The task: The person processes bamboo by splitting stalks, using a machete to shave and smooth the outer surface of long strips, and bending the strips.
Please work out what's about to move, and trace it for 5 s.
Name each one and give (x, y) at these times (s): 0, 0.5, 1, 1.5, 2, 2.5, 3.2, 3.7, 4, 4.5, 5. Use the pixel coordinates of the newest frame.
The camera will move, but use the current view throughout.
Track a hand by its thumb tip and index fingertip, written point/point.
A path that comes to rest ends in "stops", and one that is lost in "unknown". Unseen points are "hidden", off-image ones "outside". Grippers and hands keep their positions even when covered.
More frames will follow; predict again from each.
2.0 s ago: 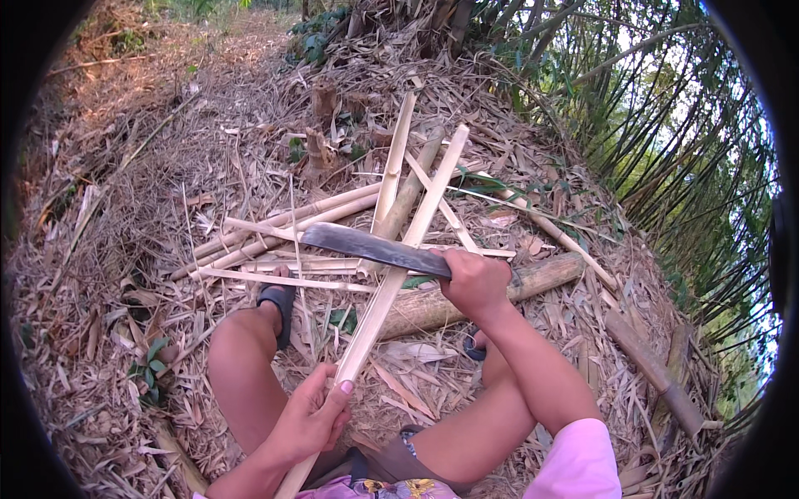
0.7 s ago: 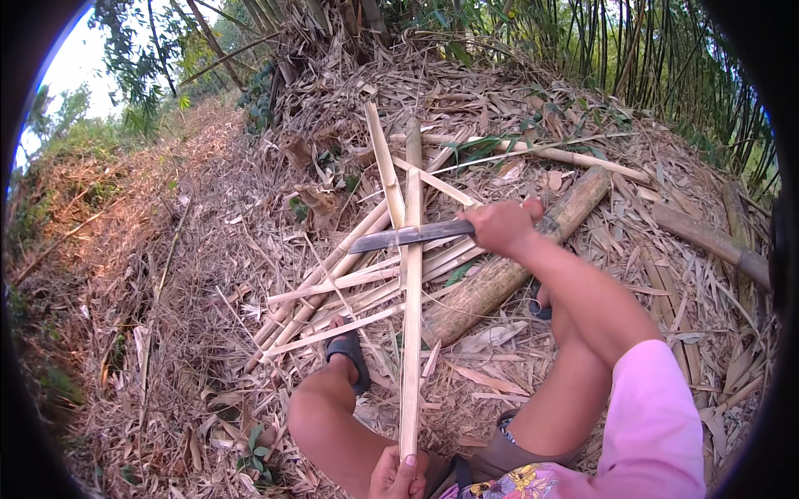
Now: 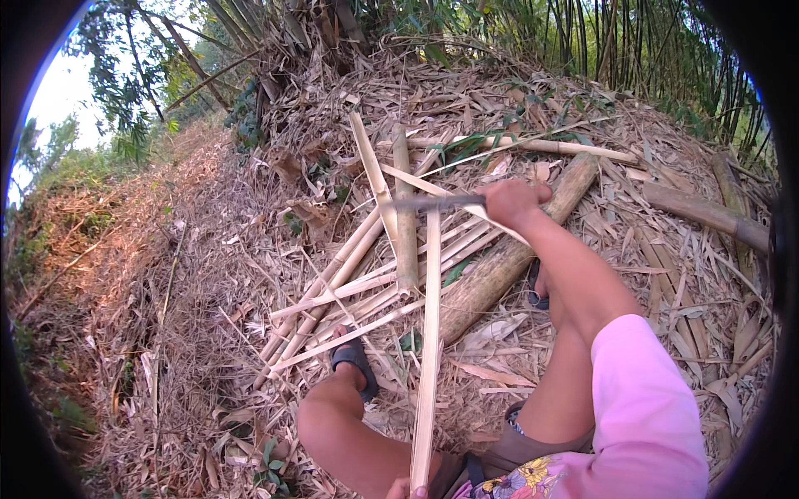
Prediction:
machete with reddish handle: (459, 201) (428, 212) (381, 342) (376, 345) (376, 350) (389, 315) (422, 234) (420, 235) (467, 206) (478, 187) (397, 239)
long flat bamboo strip: (429, 356) (361, 329) (371, 316) (367, 317) (364, 325) (381, 338) (393, 353) (396, 340) (429, 352) (396, 356) (376, 355)
left hand: (422, 485)/(425, 483) (370, 395)/(385, 383) (383, 350)/(395, 362) (380, 358)/(392, 366) (380, 363)/(394, 362) (393, 375)/(406, 363) (400, 428)/(414, 418) (405, 453)/(415, 445) (417, 473)/(428, 462) (404, 476)/(415, 466) (382, 388)/(394, 369)
right hand: (490, 193)/(494, 196) (459, 225)/(464, 224) (405, 323)/(419, 322) (395, 307)/(412, 307) (402, 323)/(416, 323) (422, 289)/(430, 292) (448, 228)/(453, 231) (449, 228)/(453, 229) (485, 208)/(491, 209) (501, 205)/(511, 203) (391, 266)/(411, 284)

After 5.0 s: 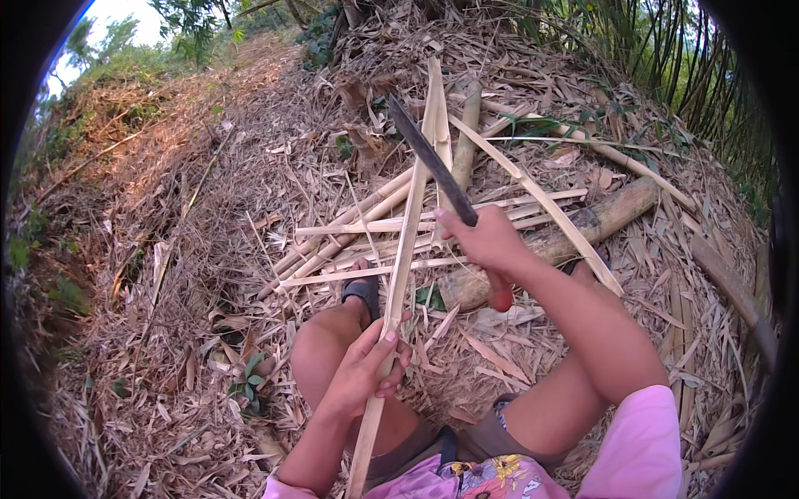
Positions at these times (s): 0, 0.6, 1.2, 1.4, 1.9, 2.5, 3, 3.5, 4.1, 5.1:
machete with reddish handle: (452, 190) (464, 197) (455, 213) (428, 242) (460, 212) (493, 173) (491, 170) (498, 167) (497, 166) (411, 254)
long flat bamboo strip: (396, 299) (423, 304) (395, 306) (390, 311) (361, 279) (367, 268) (347, 253) (347, 250) (357, 251) (370, 283)
left hand: (391, 334)/(408, 319) (399, 366)/(426, 373) (372, 377)/(392, 383) (366, 367)/(387, 374) (347, 351)/(356, 354) (338, 372)/(339, 366) (317, 369)/(308, 358) (311, 371)/(301, 361) (320, 369)/(309, 355) (358, 315)/(381, 329)
right hand: (438, 214)/(451, 239) (432, 223)/(448, 245) (455, 198)/(447, 224) (433, 233)/(433, 261) (464, 195)/(454, 231) (507, 149)/(485, 192) (506, 151)/(483, 195) (512, 145)/(489, 190) (507, 146)/(488, 191) (429, 236)/(446, 276)

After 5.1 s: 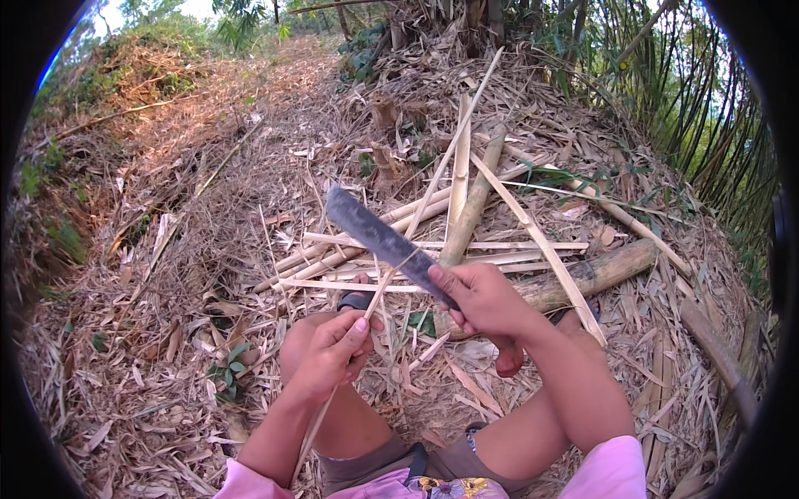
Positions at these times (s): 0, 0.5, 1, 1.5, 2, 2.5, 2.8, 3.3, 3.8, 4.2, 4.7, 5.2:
machete with reddish handle: (422, 271) (417, 282) (427, 273) (423, 279) (399, 309) (444, 253) (451, 253) (455, 252) (419, 306) (453, 260) (461, 246) (395, 315)
long flat bamboo strip: (381, 289) (374, 294) (380, 293) (379, 295) (380, 272) (393, 250) (419, 259) (313, 224) (240, 249) (249, 287) (330, 343) (389, 283)
left hand: (365, 316)/(381, 333) (358, 312)/(381, 332) (362, 309)/(393, 326) (367, 314)/(387, 327) (366, 309)/(383, 325) (391, 304)/(385, 302) (408, 311)/(405, 313) (332, 260)/(339, 273) (282, 254)/(283, 256) (283, 346)/(247, 319) (308, 376)/(303, 393) (371, 318)/(392, 331)
right hand: (441, 257)/(449, 297) (430, 270)/(441, 312) (429, 274)/(443, 315) (431, 276)/(445, 314) (418, 298)/(436, 333) (428, 264)/(439, 291) (430, 274)/(439, 290) (437, 281)/(446, 293) (403, 333)/(420, 332) (438, 301)/(450, 304) (452, 288)/(461, 270) (422, 332)/(430, 305)

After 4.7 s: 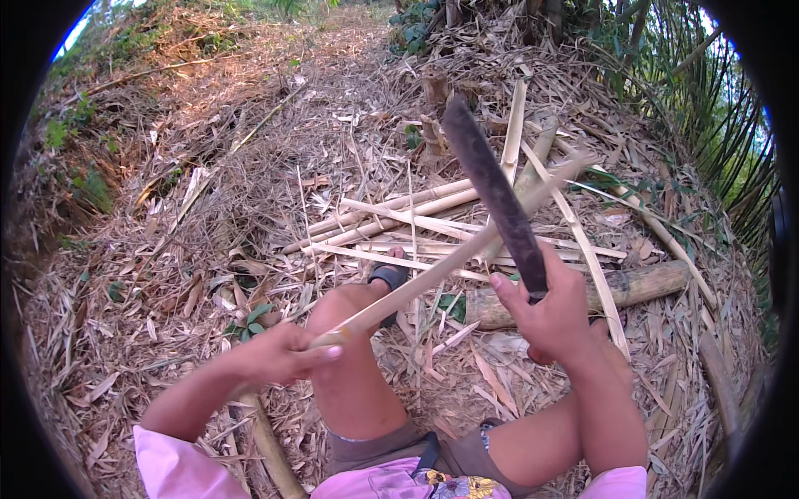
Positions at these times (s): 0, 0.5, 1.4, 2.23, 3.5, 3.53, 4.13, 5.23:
machete with reddish handle: (518, 237) (439, 300) (448, 312) (600, 183) (482, 254) (497, 238) (513, 235) (533, 229)
long flat bamboo strip: (362, 321) (436, 265) (469, 276) (438, 311) (432, 311) (434, 313) (444, 314) (431, 261)
left hand: (334, 353)/(325, 370) (412, 301)/(432, 316) (441, 320)/(449, 340) (412, 328)/(443, 336) (418, 348)/(431, 336) (417, 352)/(431, 340) (401, 387)/(412, 374) (422, 283)/(433, 283)
right hand: (503, 280)/(514, 263) (464, 322)/(477, 295) (444, 329)/(502, 305) (589, 209)/(604, 243) (475, 283)/(518, 278) (488, 268)/(528, 270) (526, 232)/(551, 251) (548, 206)/(530, 255)

